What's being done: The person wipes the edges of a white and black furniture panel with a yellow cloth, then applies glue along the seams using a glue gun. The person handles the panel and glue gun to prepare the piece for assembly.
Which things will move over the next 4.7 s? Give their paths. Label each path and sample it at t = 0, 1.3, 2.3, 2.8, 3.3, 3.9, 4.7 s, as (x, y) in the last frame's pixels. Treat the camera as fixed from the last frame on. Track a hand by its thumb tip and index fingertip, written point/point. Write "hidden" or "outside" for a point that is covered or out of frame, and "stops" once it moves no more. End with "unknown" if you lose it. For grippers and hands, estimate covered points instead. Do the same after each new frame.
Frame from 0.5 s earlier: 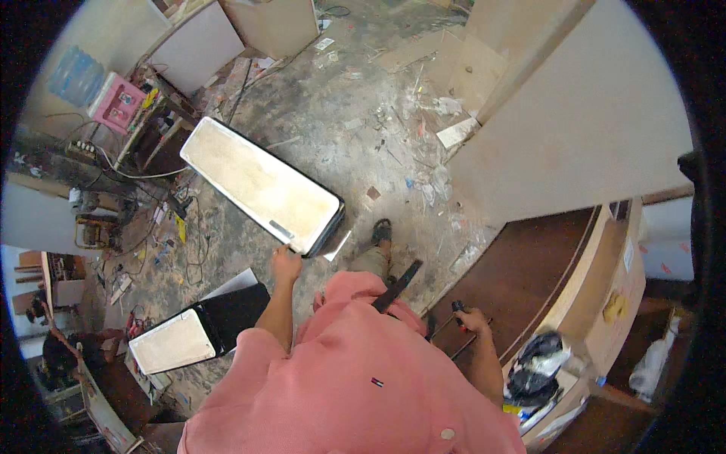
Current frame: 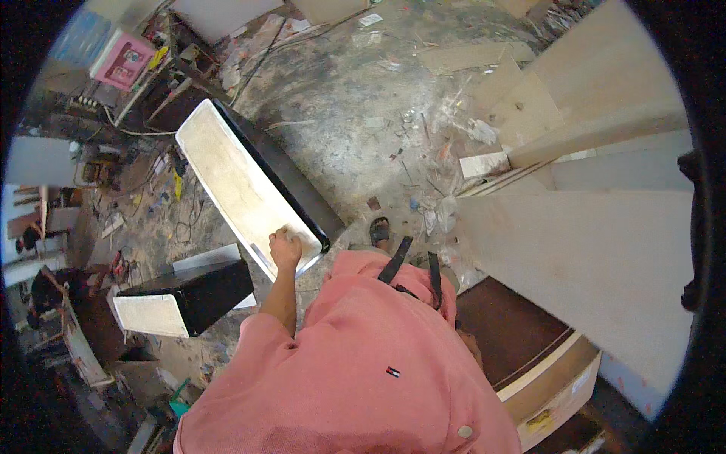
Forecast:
dark glue bottle with red nozzle: hidden (385, 58) (204, 99) (177, 137) (175, 147) (179, 128) (213, 92)
left hand: (294, 238)/(286, 229) (292, 239)/(289, 241) (207, 137)/(200, 138) (210, 135)/(203, 134) (209, 133)/(203, 133) (209, 134)/(202, 134) (205, 138)/(199, 138)
right hand: (454, 325)/(450, 332) (381, 56)/(384, 64) (202, 99)/(205, 102) (175, 139)/(180, 143) (175, 148)/(179, 151) (179, 133)/(179, 133) (213, 99)/(211, 97)

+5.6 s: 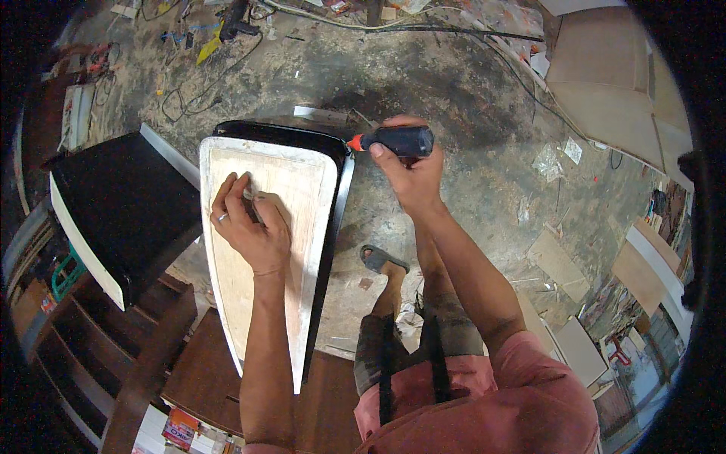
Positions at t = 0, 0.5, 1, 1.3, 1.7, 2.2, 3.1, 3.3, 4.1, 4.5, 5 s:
dark glue bottle with red nozzle: (397, 141) (413, 156) (393, 184) (386, 188) (417, 136) (400, 171) (397, 140) (404, 160) (410, 144) (393, 128) (302, 96)
left hand: (258, 199)/(248, 176) (257, 201)/(246, 177) (255, 204)/(245, 177) (253, 203)/(242, 179) (255, 205)/(244, 180) (254, 204)/(245, 179) (253, 203)/(242, 180) (252, 203)/(242, 179) (254, 208)/(244, 184) (257, 211)/(245, 189) (261, 213)/(248, 192)
right hand: (375, 148)/(387, 127) (386, 172)/(387, 136) (407, 206)/(360, 164) (396, 207)/(358, 162) (396, 151)/(403, 114) (377, 178)/(395, 151) (375, 152)/(388, 127) (380, 168)/(395, 143) (386, 152)/(397, 132) (368, 137)/(376, 118) (284, 117)/(285, 98)

